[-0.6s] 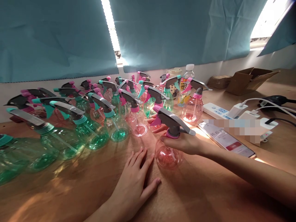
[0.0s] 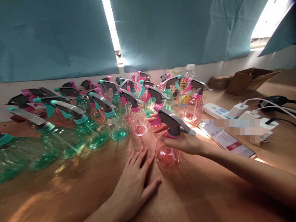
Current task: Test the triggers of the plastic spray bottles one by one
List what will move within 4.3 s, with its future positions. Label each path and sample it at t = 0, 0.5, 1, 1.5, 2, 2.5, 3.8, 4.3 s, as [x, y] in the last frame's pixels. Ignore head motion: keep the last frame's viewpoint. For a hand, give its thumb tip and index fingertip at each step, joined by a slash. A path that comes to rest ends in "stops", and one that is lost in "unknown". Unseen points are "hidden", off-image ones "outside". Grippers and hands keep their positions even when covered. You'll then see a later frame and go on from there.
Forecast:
pink spray bottle: [170, 143] [170, 143] [170, 143] [173, 144] [175, 149] [175, 152] [179, 107] [177, 106]
right hand: [162, 138]/[156, 129] [163, 137]/[154, 124] [162, 138]/[153, 125] [165, 139]/[159, 134] [167, 143]/[151, 124] [165, 155]/[158, 130] [172, 107]/[180, 105] [188, 105]/[189, 104]

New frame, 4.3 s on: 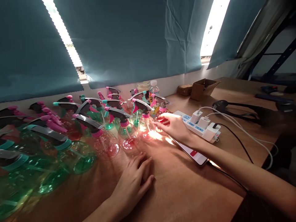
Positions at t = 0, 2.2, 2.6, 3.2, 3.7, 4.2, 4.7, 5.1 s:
pink spray bottle: [162, 113] [130, 187] [136, 175] [139, 172] [135, 175] [134, 177] [132, 178] [136, 175]
left hand: [151, 176]/[153, 161] outside/[115, 180] [115, 219]/[112, 182] [115, 215]/[113, 182] stops
right hand: [154, 123]/[156, 121] [106, 183]/[96, 168] [119, 168]/[115, 162] [126, 167]/[124, 166] [114, 172]/[103, 163] [114, 174]/[98, 164] [110, 177]/[107, 173] [123, 172]/[107, 164]

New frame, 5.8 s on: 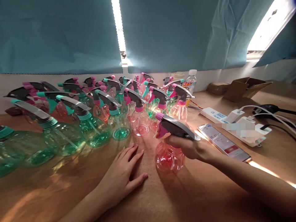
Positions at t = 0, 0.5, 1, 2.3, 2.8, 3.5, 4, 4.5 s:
right hand: [165, 139]/[159, 139] [163, 138]/[151, 122] [158, 136]/[150, 128] [154, 144]/[148, 135] [159, 142]/[155, 134] [161, 143]/[150, 128] [157, 144]/[149, 120] [157, 146]/[151, 126]

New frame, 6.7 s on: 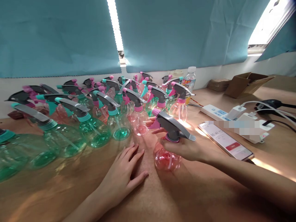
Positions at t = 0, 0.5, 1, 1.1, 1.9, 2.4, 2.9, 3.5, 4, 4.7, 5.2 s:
right hand: [161, 142]/[151, 128] [161, 142]/[152, 130] [160, 143]/[152, 132] [160, 144]/[150, 130] [160, 139]/[156, 135] [159, 141]/[151, 128] [163, 140]/[168, 140] [161, 142]/[151, 122] [158, 141]/[152, 127] [156, 150]/[155, 134] [167, 165]/[170, 143]

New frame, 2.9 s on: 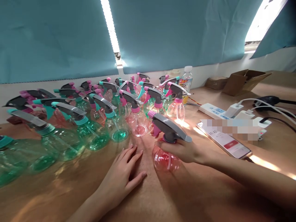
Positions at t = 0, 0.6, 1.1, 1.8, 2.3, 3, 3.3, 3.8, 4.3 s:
pink spray bottle: [167, 148] [167, 147] [167, 147] [167, 148] [168, 148] [209, 101] [194, 101] [193, 104] [193, 105]
left hand: [143, 171]/[143, 152] [143, 172]/[144, 153] [144, 172]/[143, 153] [145, 172]/[143, 153] [145, 172]/[146, 157] [185, 155]/[184, 142] [189, 149]/[188, 138] [189, 147]/[188, 136] [190, 146]/[189, 135]
right hand: [160, 141]/[164, 142] [158, 143]/[148, 124] [155, 142]/[149, 128] [153, 151]/[152, 135] [164, 166]/[168, 144] [205, 106]/[203, 100] [192, 103]/[193, 97] [191, 108]/[190, 99] [198, 109]/[203, 93]

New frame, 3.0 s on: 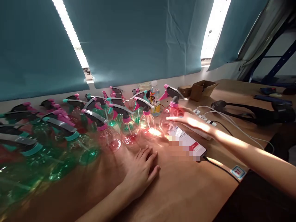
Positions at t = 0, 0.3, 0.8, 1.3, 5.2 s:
pink spray bottle: [173, 113] [164, 112] [164, 115] stops
left hand: [157, 167]/[157, 154] [161, 161]/[161, 149] [161, 159]/[161, 147] [161, 157]/[161, 146] [131, 204]/[118, 170]
right hand: [168, 119]/[168, 113] [161, 116]/[162, 109] [161, 120]/[160, 111] [165, 121]/[169, 106] [88, 214]/[94, 155]

